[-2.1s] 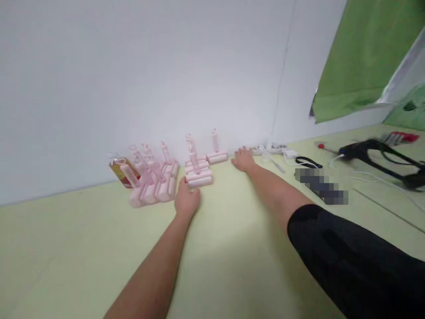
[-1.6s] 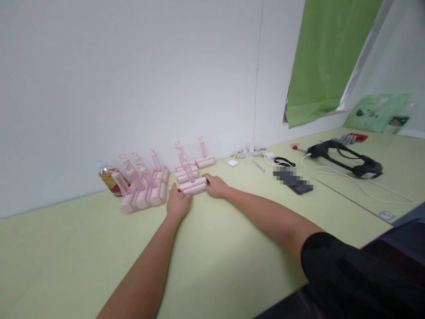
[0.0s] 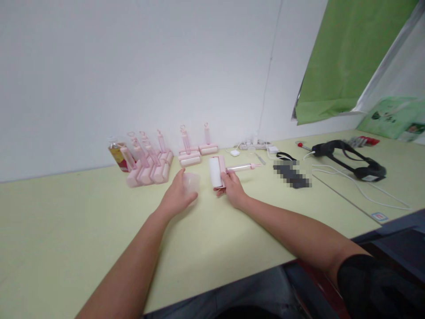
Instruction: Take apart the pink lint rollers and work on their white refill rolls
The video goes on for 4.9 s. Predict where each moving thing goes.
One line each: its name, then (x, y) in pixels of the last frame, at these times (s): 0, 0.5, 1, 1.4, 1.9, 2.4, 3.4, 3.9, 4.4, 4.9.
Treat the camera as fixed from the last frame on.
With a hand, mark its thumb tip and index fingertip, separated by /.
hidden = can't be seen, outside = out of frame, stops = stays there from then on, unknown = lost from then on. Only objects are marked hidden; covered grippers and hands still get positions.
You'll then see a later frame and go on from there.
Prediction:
pink lint roller frame: (222, 170) (210, 174) (206, 180) (203, 185) (201, 189) (201, 189) (201, 189) (200, 191) (203, 185) (203, 183)
white refill roll: (215, 173) (205, 185) (202, 190) (201, 195) (197, 199) (197, 200) (196, 202) (192, 205) (194, 197) (195, 202)
translucent roller cover: (191, 184) (201, 197) (217, 195) (232, 193) stops
translucent roller handle: (238, 167) (226, 163) (215, 166) (200, 173) (197, 176) (199, 177) (200, 173) (197, 174) (205, 170) (208, 168)
small pink hanging cap: (254, 166) (240, 151) (222, 154) (200, 160) (197, 164) (200, 166) (200, 159) (197, 160) (208, 156) (212, 154)
left hand: (196, 194)/(184, 168) (205, 201)/(205, 183) (201, 191)/(201, 189) (195, 182)/(195, 184) (191, 185)/(191, 187) (192, 186)/(192, 187) (193, 181)/(191, 189) (195, 182)/(189, 189) (196, 184)/(194, 182) (200, 187)/(190, 177)
right hand: (221, 173)/(221, 174) (215, 185)/(213, 180) (212, 188)/(212, 184) (212, 188)/(210, 183) (210, 200)/(207, 189) (210, 199)/(207, 192) (211, 199)/(205, 189) (210, 199)/(203, 190) (213, 195)/(209, 186) (213, 194)/(209, 186)

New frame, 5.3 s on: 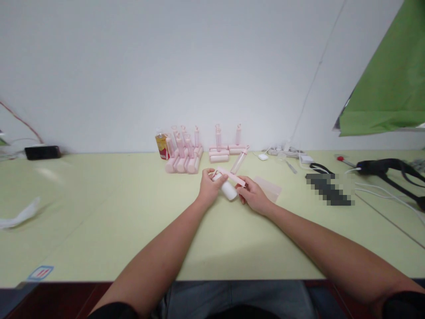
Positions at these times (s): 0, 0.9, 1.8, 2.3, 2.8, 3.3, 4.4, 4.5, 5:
pink lint roller frame: (232, 176) (234, 174) (232, 178) (228, 179) (220, 176) (213, 174) (199, 168) (190, 167) (213, 172)
white refill roll: (228, 190) (226, 202) (232, 206) stops
translucent roller handle: (239, 163) (240, 161) (234, 164) (219, 173) (233, 176) (232, 179) (222, 169) (214, 163) (228, 176)
small pink hanging cap: (245, 151) (245, 148) (236, 152) (239, 161) (242, 170) (245, 181) (246, 182) (246, 184) (247, 195)
left hand: (227, 177)/(216, 171) (225, 185)/(222, 187) (221, 177)/(220, 177) (227, 175)/(220, 169) (226, 174)/(220, 165) (217, 169)/(226, 171) (203, 162)/(210, 165) (196, 159)/(202, 161) (213, 168)/(219, 163)
right hand: (238, 189)/(235, 181) (242, 184)/(241, 175) (242, 184)/(241, 176) (234, 195)/(233, 180) (239, 189)/(239, 175) (243, 183)/(239, 179) (244, 176)/(245, 185) (245, 178)/(244, 186) (240, 198)/(247, 196)

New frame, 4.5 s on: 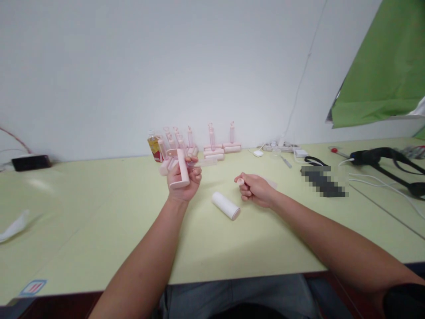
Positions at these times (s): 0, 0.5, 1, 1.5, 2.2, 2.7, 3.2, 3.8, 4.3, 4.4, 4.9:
pink lint roller frame: (182, 168) (206, 172) (216, 174) (219, 177) (219, 178) (219, 181) (220, 182) (206, 174) (212, 181) (212, 182) (215, 181)
translucent roller handle: (207, 163) (221, 175) (231, 180) (232, 183) (231, 181) (232, 183) (233, 183) (241, 167) (239, 167) (238, 174) (238, 182)
small pink hanging cap: (240, 182) (243, 193) hidden hidden hidden hidden hidden (244, 198) stops
left hand: (187, 160)/(194, 161) (206, 168)/(212, 163) (219, 176)/(224, 165) (223, 179)/(226, 167) (223, 180)/(226, 167) (221, 180)/(226, 169) (224, 181)/(228, 170) (211, 173)/(211, 164) (209, 182)/(213, 178) (209, 182)/(212, 178) (209, 181)/(207, 175)
right hand: (239, 175)/(238, 184) (236, 196)/(243, 194) (233, 190)/(232, 176) (234, 186)/(230, 180) (237, 185)/(233, 181) (238, 184)/(234, 180) (237, 183)/(237, 185) (248, 173)/(244, 174) (246, 171)/(247, 169) (243, 176)/(245, 175) (246, 183)/(244, 180)

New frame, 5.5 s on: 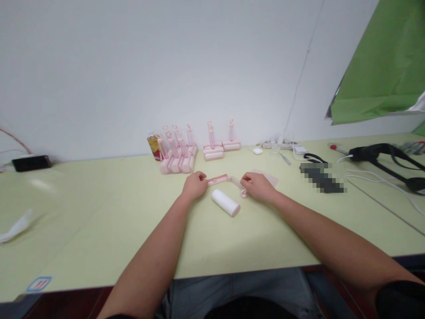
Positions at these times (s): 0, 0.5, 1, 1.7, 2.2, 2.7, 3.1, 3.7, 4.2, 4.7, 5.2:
pink lint roller frame: (217, 180) (216, 181) (211, 186) (210, 186) (215, 185) (216, 182) (213, 183) (204, 185) (204, 185) hidden hidden
translucent roller cover: (267, 179) (254, 176) (220, 170) (215, 172) stops
translucent roller handle: (236, 183) (236, 188) (236, 188) (237, 186) (242, 180) (244, 179) (224, 181) (230, 164) (195, 171) (196, 170) (194, 168)
small pink hanging cap: (244, 193) (244, 193) (244, 193) (244, 193) (244, 193) (240, 195) (216, 188) (216, 188) (209, 183) (211, 182) (200, 176)
left hand: (206, 181)/(205, 178) (206, 181)/(207, 179) (206, 181)/(209, 180) (201, 170)/(204, 174) (210, 186)/(210, 177) (212, 185)/(213, 181) (210, 186)/(214, 184) (215, 175)/(216, 171) (200, 169)/(199, 169) (199, 172)/(197, 172) (198, 173)/(195, 171)
right hand: (243, 181)/(243, 183) (260, 181)/(257, 169) (224, 167)/(222, 163) (233, 182)/(233, 177) (240, 174)/(241, 169) (244, 189)/(241, 190) (233, 182)/(232, 179) (234, 171)/(235, 165) (219, 186)/(218, 185) (217, 183)/(216, 183) (201, 175)/(204, 174)

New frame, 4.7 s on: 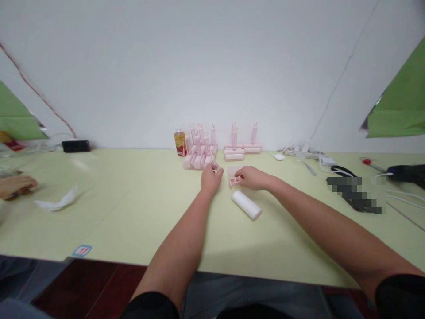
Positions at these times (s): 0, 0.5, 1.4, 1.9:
small pink hanging cap: (235, 180) (223, 173) (225, 180) hidden
right hand: (239, 182)/(237, 182) (223, 172)/(225, 172) (254, 176)/(257, 177) (253, 176)/(253, 177)

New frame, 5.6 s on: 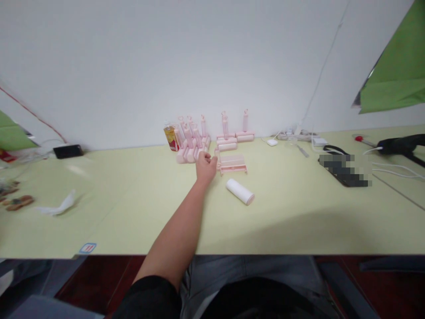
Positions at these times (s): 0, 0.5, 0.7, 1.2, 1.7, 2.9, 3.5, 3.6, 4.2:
white refill roll: (240, 191) (242, 188) (242, 181) (243, 183) (245, 181) (241, 169) stops
left hand: (214, 157)/(212, 157) (243, 199)/(247, 188) (246, 193)/(248, 180) (248, 194)/(250, 182) (250, 192)/(250, 179) (248, 171)/(241, 168) (245, 166)/(240, 165) (244, 166)/(240, 165) (245, 165)/(235, 158)

